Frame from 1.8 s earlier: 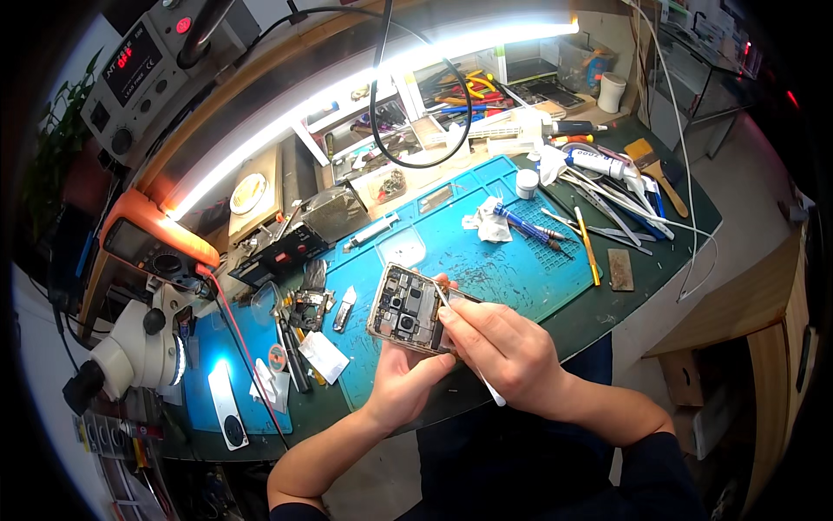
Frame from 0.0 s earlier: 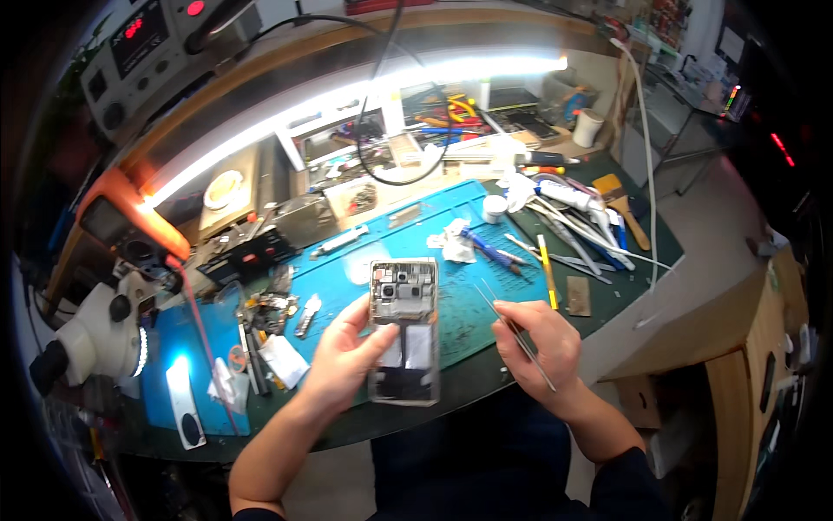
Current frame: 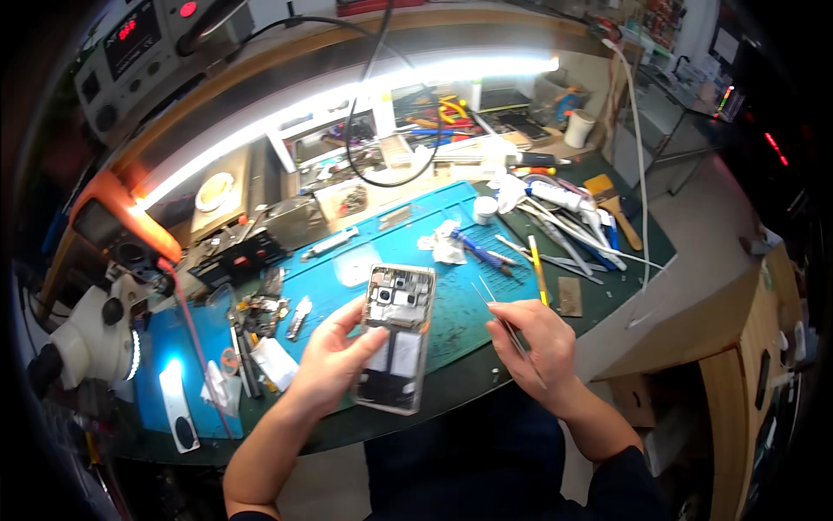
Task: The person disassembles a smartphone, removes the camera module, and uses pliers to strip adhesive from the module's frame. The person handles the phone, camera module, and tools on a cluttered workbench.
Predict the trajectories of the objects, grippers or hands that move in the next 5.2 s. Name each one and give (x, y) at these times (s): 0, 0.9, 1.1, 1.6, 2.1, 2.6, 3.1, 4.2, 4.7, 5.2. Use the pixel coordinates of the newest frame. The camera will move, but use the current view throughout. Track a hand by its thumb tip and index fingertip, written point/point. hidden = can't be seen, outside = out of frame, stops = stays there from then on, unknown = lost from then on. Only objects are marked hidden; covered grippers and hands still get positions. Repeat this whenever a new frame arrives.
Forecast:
blue precision screwdriver: (483, 254) (475, 236) (421, 275) (418, 283) (414, 291) (415, 290) (414, 290) (451, 221) hidden hidden
oblong camera module: (383, 296) (428, 328) stops
small round-lens camera module: (400, 283) (435, 317) stops
phone motherboard: (398, 301) (423, 325) stops
left hand: (387, 328)/(390, 294) (377, 309)/(381, 298) (400, 326)/(410, 311) (405, 329)/(415, 312) (404, 329)/(414, 313) (399, 327)/(412, 309) (396, 324)/(408, 308) (346, 271)/(346, 261) (363, 288)/(364, 278) (381, 314)/(380, 300)
right hand: (494, 323)/(496, 305) (469, 244)/(467, 183) (418, 289)/(386, 246) (417, 295)/(383, 257) (418, 307)/(382, 278) (422, 302)/(381, 262) (415, 312)/(381, 264) (448, 243)/(441, 192) (440, 280)/(439, 278) (430, 300)/(426, 299)

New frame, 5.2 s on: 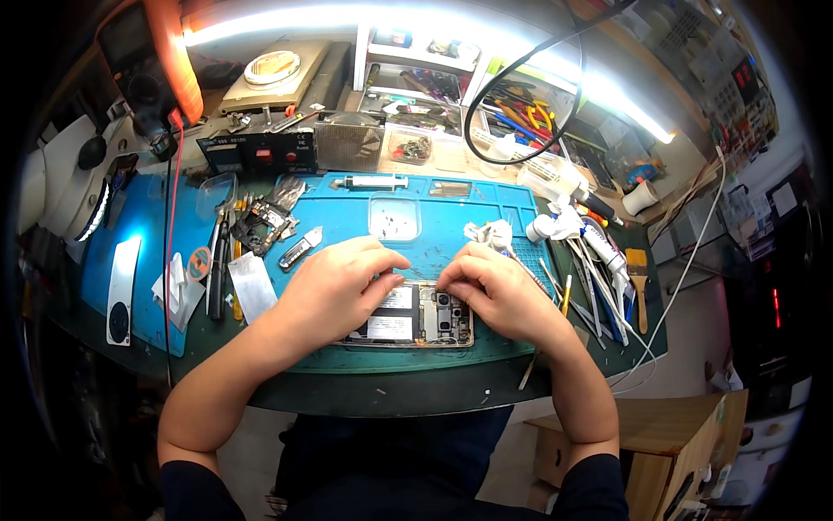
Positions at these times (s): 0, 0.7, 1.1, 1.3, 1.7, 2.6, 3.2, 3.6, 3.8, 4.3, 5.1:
square camera module: (442, 298) (442, 298) (442, 298) (442, 298) (442, 298) hidden hidden hidden hidden (447, 293) (431, 235)
left hand: (396, 282)/(400, 267) (397, 277)/(401, 263) (397, 273)/(401, 259) (398, 274)/(402, 260) (399, 275)/(401, 259) (440, 303)/(439, 293) (437, 298)/(432, 286) (432, 299)/(429, 290) (436, 295)/(429, 286) (435, 290)/(430, 282) (419, 241)/(418, 237)
right hand: (450, 290)/(445, 288) (455, 290)/(449, 286) (455, 289)/(449, 284) (455, 288)/(450, 283) (453, 287)/(454, 281) (454, 283)/(461, 276) (449, 285)/(454, 277) (468, 286)/(467, 280) (478, 308)/(478, 291) (457, 301)/(464, 296) (488, 279)/(498, 277)

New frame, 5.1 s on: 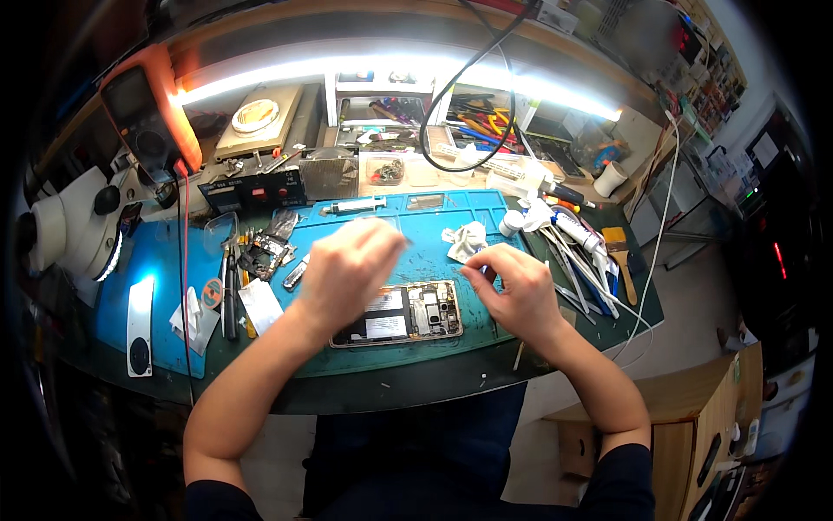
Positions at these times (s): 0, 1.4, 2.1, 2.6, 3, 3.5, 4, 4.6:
metal tweezers: hidden (527, 321) (468, 326) (467, 325) (468, 325) (467, 322) (483, 321) (495, 315)
square camera module: (406, 242) (377, 232) stops
oblong camera module: (433, 317) (433, 317) (433, 317) (433, 317) (433, 317) (426, 315) (370, 221) (376, 228)
left hand: (398, 250)/(396, 247) (404, 349)/(413, 281) (399, 357)/(418, 306) unknown
right hand: (465, 274)/(475, 271) (520, 316)/(531, 289) (459, 329)/(470, 325) (459, 328)/(470, 326) (455, 330)/(467, 323) (453, 328)/(465, 322) (471, 320)/(482, 318) (484, 319)/(494, 318)

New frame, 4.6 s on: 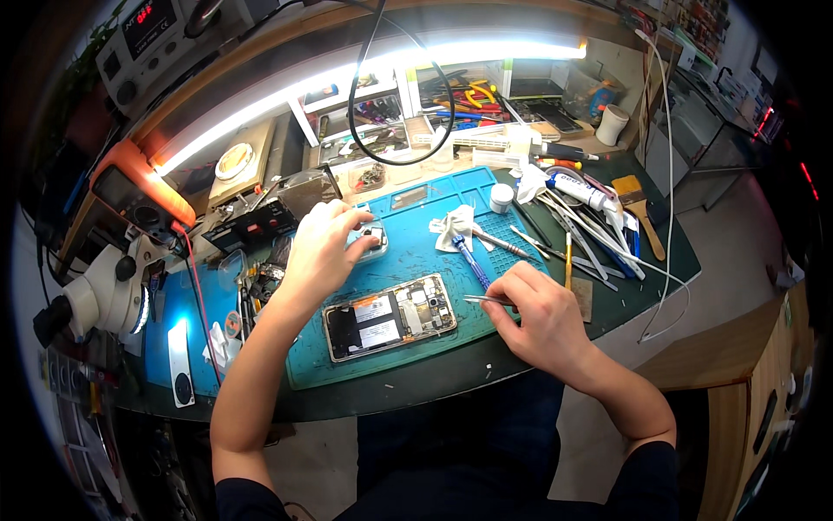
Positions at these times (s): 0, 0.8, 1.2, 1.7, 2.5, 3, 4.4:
metal tweezers: (498, 301) (459, 292) (459, 292) (464, 293) (462, 299) (457, 302) (477, 292)
left hand: (369, 240)/(366, 221) (423, 304)/(424, 295) (423, 303)/(426, 294) (427, 300)/(430, 293) (427, 296)/(430, 291) (426, 310)/(433, 297) (420, 297)/(416, 289)
right hand: (487, 306)/(497, 304) (463, 300)/(470, 292) (459, 298)/(467, 291) (466, 299)/(474, 292) (464, 306)/(473, 299) (458, 309)/(467, 301) (476, 300)/(485, 292)

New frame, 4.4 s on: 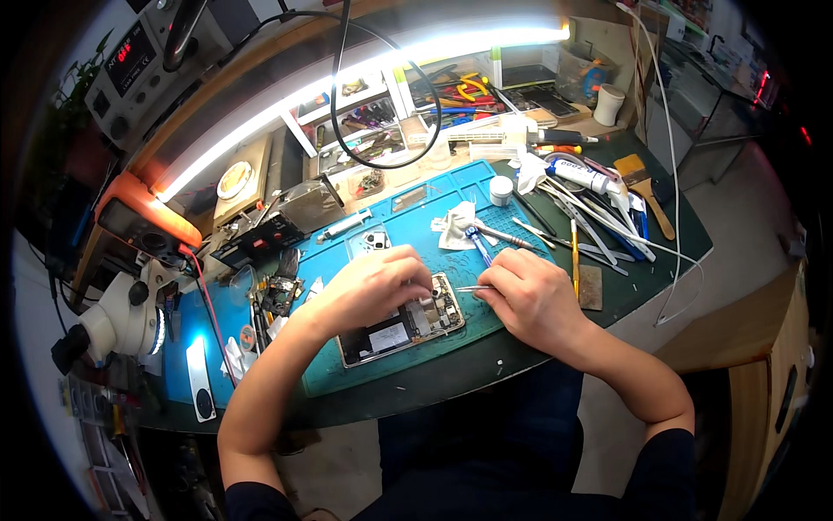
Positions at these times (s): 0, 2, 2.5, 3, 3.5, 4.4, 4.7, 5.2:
metal tweezers: (483, 288) (456, 281) (456, 280) (455, 280) (457, 275) (458, 265) stops
small round-lens camera module: (431, 293) (352, 241) stops
left hand: (426, 297)/(422, 290) (422, 305)/(424, 293) (424, 304)/(425, 291) (438, 303)/(436, 291) (444, 299)/(435, 292) (438, 286)/(422, 286) (392, 244)/(379, 248) (351, 229)/(343, 225)
right hand: (482, 295)/(491, 287) (472, 270)/(464, 274) (470, 269)/(461, 271) (468, 273)/(460, 272) (469, 272)/(461, 270) (474, 258)/(463, 255) (479, 252)/(466, 252) (474, 253)/(470, 251)

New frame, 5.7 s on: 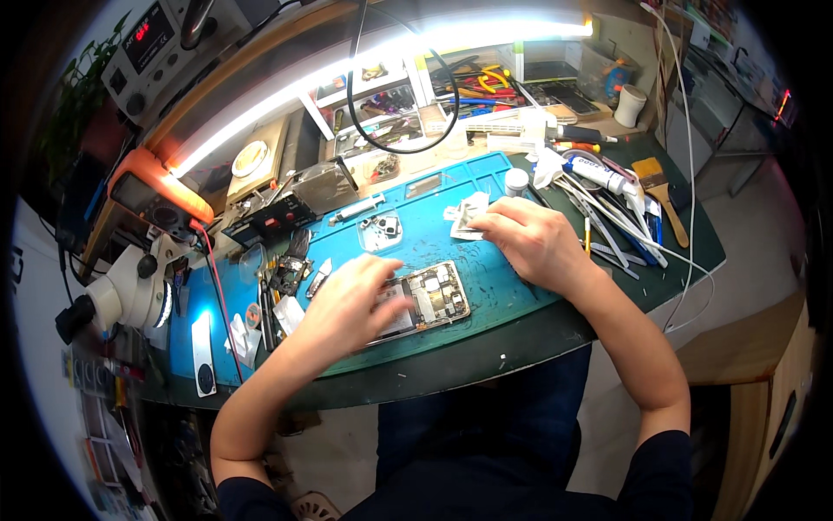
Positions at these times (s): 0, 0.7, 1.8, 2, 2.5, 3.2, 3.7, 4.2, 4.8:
opened smartphone: (409, 303) (380, 296) (364, 277) (365, 277) (371, 277) (370, 280) (375, 282) (395, 321) (376, 322)
metal tweezers: (479, 231) (446, 264) (388, 267) (390, 265) (389, 263) (385, 272) (392, 266) (462, 183) (440, 204)
phone motherboard: (437, 294) (398, 260) (360, 240) (361, 240) (365, 239) (357, 238) (360, 240) (406, 205) (396, 241)
left hand: (404, 301)/(395, 264) (390, 300)/(384, 275) (385, 289)/(371, 260) (385, 288)/(374, 262) (385, 287)/(377, 255) (385, 286)/(378, 260) (387, 289)/(380, 258) (400, 325)/(406, 289) (394, 306)/(342, 219)
right hand: (494, 239)/(481, 231) (437, 273)/(441, 261) (394, 245)/(396, 236) (392, 244)/(395, 234) (396, 242)/(398, 232) (393, 238)/(377, 211) (400, 237)/(384, 204) (410, 207)/(391, 196) (404, 243)/(381, 239)

